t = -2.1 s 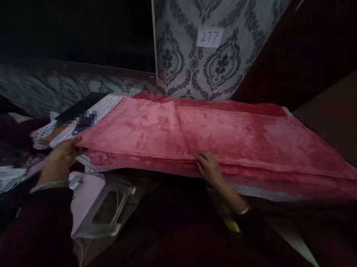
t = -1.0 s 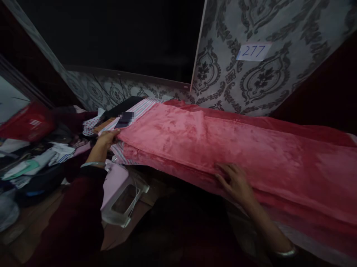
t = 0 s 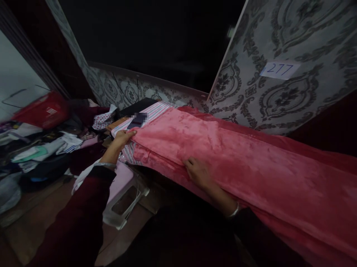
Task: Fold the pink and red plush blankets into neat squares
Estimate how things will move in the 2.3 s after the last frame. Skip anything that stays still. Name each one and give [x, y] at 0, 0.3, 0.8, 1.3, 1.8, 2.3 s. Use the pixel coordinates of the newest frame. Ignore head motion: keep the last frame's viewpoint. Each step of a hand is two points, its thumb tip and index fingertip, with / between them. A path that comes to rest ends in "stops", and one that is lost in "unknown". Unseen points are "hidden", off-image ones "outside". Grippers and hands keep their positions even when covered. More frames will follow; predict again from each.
pink plush blanket: [245, 162] [244, 163] [245, 162] [242, 159] [222, 146] [209, 143]
right hand: [189, 165]/[183, 165] [184, 169]/[182, 164] [191, 166]/[182, 160] [186, 168]/[181, 167] [185, 123]/[181, 121] [175, 114]/[175, 116]

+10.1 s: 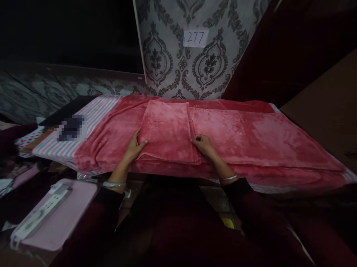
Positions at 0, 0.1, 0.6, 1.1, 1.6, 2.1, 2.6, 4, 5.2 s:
left hand: [148, 140]/[141, 129] [148, 142]/[141, 130] [144, 133]/[137, 126] [148, 108]/[146, 107] [150, 110]/[147, 109] [151, 105]/[149, 107] [154, 103]/[149, 100] [159, 128]/[158, 120] [172, 155]/[174, 143]
right hand: [190, 140]/[195, 143] [192, 140]/[198, 142] [191, 136]/[191, 132] [184, 115]/[185, 117] [187, 115]/[188, 117] [188, 111]/[188, 115] [180, 107]/[181, 99] [166, 129]/[168, 120] [199, 150]/[195, 142]

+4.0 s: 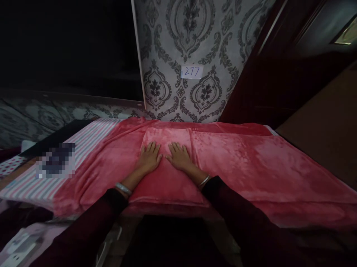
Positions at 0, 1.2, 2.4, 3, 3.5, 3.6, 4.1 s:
pink plush blanket: [223, 163] [230, 166] [229, 163] [228, 163] [231, 171] stops
left hand: [160, 154]/[159, 145] [176, 192]/[177, 174] [177, 190]/[183, 179] [165, 185]/[163, 171] [150, 193]/[152, 180] [146, 193]/[148, 180] [150, 199]/[152, 186]
right hand: [167, 155]/[170, 146] [207, 183]/[201, 172] [189, 183]/[186, 170] [203, 189]/[199, 176] [205, 197]/[200, 180] [204, 197]/[200, 179] [204, 194]/[197, 181]

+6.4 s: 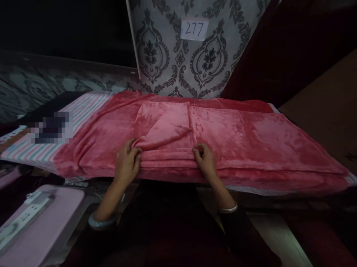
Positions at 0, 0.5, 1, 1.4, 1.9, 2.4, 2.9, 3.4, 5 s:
left hand: [139, 154]/[142, 153] [177, 161]/[181, 157] [171, 151]/[176, 151] [173, 156]/[179, 155] [172, 163]/[177, 155] [167, 166]/[171, 155] [146, 169]/[148, 155] [146, 136]/[151, 131] unknown
right hand: [195, 149]/[194, 149] [196, 150]/[192, 150] [193, 155]/[185, 148] [198, 156]/[188, 150] [197, 159]/[190, 149] [184, 167]/[179, 154] stops

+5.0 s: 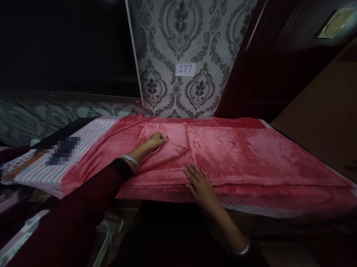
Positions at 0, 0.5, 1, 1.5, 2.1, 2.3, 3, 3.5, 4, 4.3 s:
right hand: [187, 183]/[182, 171] [187, 183]/[182, 170] [187, 182]/[183, 170] [196, 176]/[190, 174] [195, 172]/[194, 174] [195, 172]/[195, 175] [196, 172]/[196, 176] [197, 173]/[197, 176] [197, 173]/[198, 176] [199, 168]/[194, 165]

